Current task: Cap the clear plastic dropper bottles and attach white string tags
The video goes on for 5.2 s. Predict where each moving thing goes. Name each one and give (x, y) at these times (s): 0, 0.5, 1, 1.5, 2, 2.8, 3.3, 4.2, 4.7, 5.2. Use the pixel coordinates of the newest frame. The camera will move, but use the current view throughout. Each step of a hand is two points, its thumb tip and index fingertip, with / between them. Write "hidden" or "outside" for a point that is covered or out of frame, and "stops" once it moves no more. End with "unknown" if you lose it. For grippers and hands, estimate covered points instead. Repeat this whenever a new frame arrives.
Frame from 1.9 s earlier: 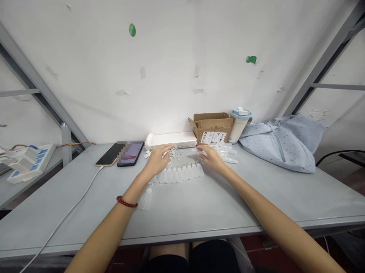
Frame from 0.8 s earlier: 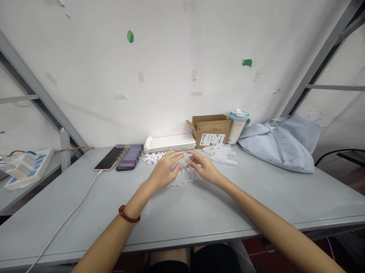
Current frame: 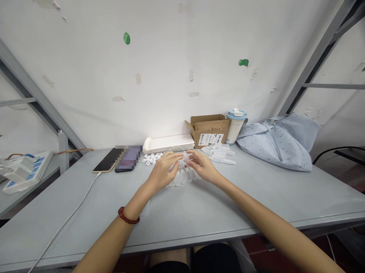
clear plastic dropper bottle: (185, 162) (184, 163) (183, 165) (184, 165) (183, 166) (185, 164) (184, 165) (184, 166) (178, 170) (159, 201)
white needle cap with tether: (183, 156) (180, 159) (179, 161) (179, 162) (179, 163) (181, 158) (181, 159) (182, 157) (178, 161) (161, 190)
left hand: (179, 162)/(187, 159) (180, 157)/(182, 158) (180, 159)/(181, 163) (181, 164)/(181, 164) (183, 164)/(181, 166) (181, 160)/(181, 160) (182, 161)/(181, 160) (186, 171)/(188, 157) (178, 176)/(183, 163) (156, 207)/(170, 193)
right hand: (187, 161)/(185, 154) (184, 165)/(181, 159) (184, 167)/(179, 159) (184, 168)/(179, 160) (182, 171)/(178, 163) (183, 162)/(178, 160) (182, 164)/(179, 159) (185, 161)/(181, 159) (181, 168)/(175, 165) (181, 168)/(177, 167)

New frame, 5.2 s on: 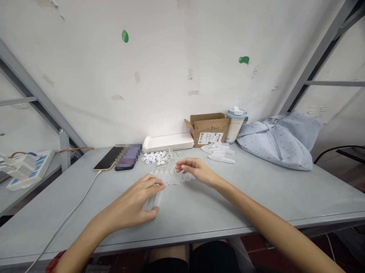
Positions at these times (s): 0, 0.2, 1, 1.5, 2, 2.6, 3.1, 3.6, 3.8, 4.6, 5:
clear plastic dropper bottle: (158, 199) (150, 205) stops
white needle cap with tether: (160, 188) (159, 189) (155, 192) stops
clear plastic dropper bottle: hidden hidden hidden hidden hidden hidden (204, 148) (202, 150) (201, 151) (187, 155) (183, 161)
white needle cap with tether: hidden hidden hidden hidden hidden hidden hidden hidden (163, 147) (170, 152) (175, 159)
left hand: (155, 205)/(169, 191) (148, 211)/(162, 198) (146, 209)/(159, 195) (162, 172)/(166, 172) (172, 156)/(180, 159) (166, 151)/(176, 145) (159, 157)/(166, 144) (161, 156)/(166, 144) (162, 156)/(166, 144) (172, 154)/(170, 153) (176, 159)/(176, 155)
right hand: (180, 166)/(176, 166) (182, 163)/(179, 163) (184, 162)/(180, 162) (192, 154)/(188, 154) (205, 154)/(199, 150) (206, 155)/(200, 151) (206, 155)/(202, 152) (205, 155)/(201, 154) (206, 154)/(199, 153) (189, 160)/(187, 155) (183, 166)/(181, 160)

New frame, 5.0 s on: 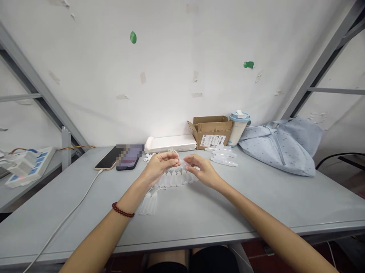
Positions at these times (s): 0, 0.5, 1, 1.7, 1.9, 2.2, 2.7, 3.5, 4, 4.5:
clear plastic dropper bottle: (186, 163) (185, 163) (184, 163) (184, 164) (184, 165) (184, 166) (184, 166) (183, 167) (182, 173) (162, 203)
white needle cap with tether: (179, 160) (178, 160) (180, 160) (180, 161) (181, 161) (182, 162) (180, 161) (182, 160) (173, 174) (163, 191)
left hand: (179, 160)/(179, 157) (179, 160)/(179, 161) (181, 161)/(181, 159) (181, 164)/(182, 161) (182, 165)/(182, 162) (183, 163)/(183, 163) (182, 163)/(181, 157) (187, 172)/(187, 162) (185, 174)/(186, 168) (160, 211)/(166, 194)
right hand: (186, 167)/(184, 162) (186, 165)/(185, 161) (187, 165)/(185, 160) (184, 170)/(180, 157) (183, 171)/(179, 159) (182, 171)/(180, 160) (183, 168)/(179, 161) (183, 166)/(182, 164) (182, 167)/(182, 166) (184, 166)/(183, 170)

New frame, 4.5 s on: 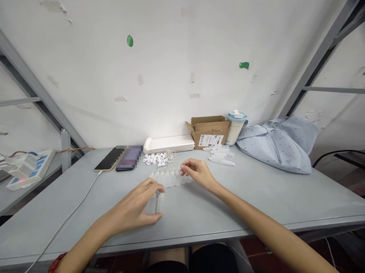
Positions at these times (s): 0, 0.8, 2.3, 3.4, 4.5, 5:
clear plastic dropper bottle: hidden hidden (212, 151) (197, 155) (184, 165) (183, 164)
white needle cap with tether: hidden hidden (167, 155) (170, 154) (180, 162) (180, 159)
left hand: (158, 211)/(164, 194) (153, 210)/(162, 196) (161, 160)/(170, 157) (169, 154)/(170, 152) (182, 163)/(180, 159) (181, 161)/(178, 156)
right hand: (182, 166)/(181, 170) (184, 164)/(184, 167) (216, 156)/(211, 153) (202, 159)/(198, 153) (183, 169)/(180, 160) (183, 167)/(181, 160)

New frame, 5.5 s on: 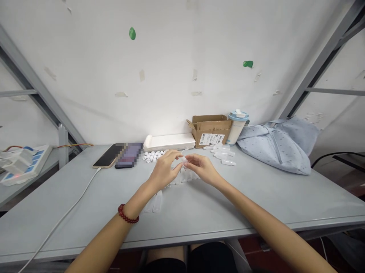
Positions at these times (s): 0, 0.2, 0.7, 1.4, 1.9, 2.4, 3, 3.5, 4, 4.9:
clear plastic dropper bottle: (184, 163) (184, 164) (184, 165) (180, 176) (167, 204) stops
white needle cap with tether: (182, 157) (182, 158) (181, 162) (180, 168) (168, 193) hidden hidden (166, 193) stops
left hand: (181, 162)/(184, 157) (186, 167)/(189, 159) (188, 172)/(188, 160) (180, 180)/(185, 169) (166, 213)/(173, 195) (160, 211)/(170, 196) (172, 187)/(176, 183) (169, 160)/(177, 161) (166, 158)/(174, 155) (169, 155)/(174, 156)
right hand: (184, 164)/(183, 160) (184, 162)/(183, 159) (184, 161)/(185, 160) (181, 171)/(181, 172) (177, 207)/(171, 202) (173, 214)/(168, 206) (175, 190)/(170, 191) (214, 148)/(209, 148) (216, 152)/(212, 148) (220, 150)/(213, 146)

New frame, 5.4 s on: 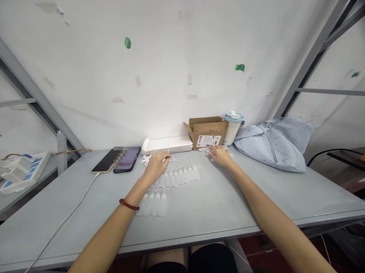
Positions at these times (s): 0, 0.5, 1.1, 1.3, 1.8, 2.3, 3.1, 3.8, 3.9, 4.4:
clear plastic dropper bottle: hidden (209, 150) (197, 151) (190, 156) (184, 159) (183, 161) stops
white needle cap with tether: (169, 155) (170, 155) (171, 155) (173, 156) (178, 157) stops
left hand: (167, 158)/(172, 159) (170, 158)/(173, 159) (173, 156)/(172, 156) (176, 157)/(174, 155) (180, 159)/(178, 157) (180, 159)/(179, 157) (181, 158)/(180, 157) stops
right hand: (209, 152)/(209, 149) (210, 153)/(208, 147) (199, 152)/(196, 148) (188, 158)/(188, 154) (186, 160)/(186, 157) (183, 164)/(183, 161) (182, 166)/(179, 158) (182, 163)/(181, 159) stops

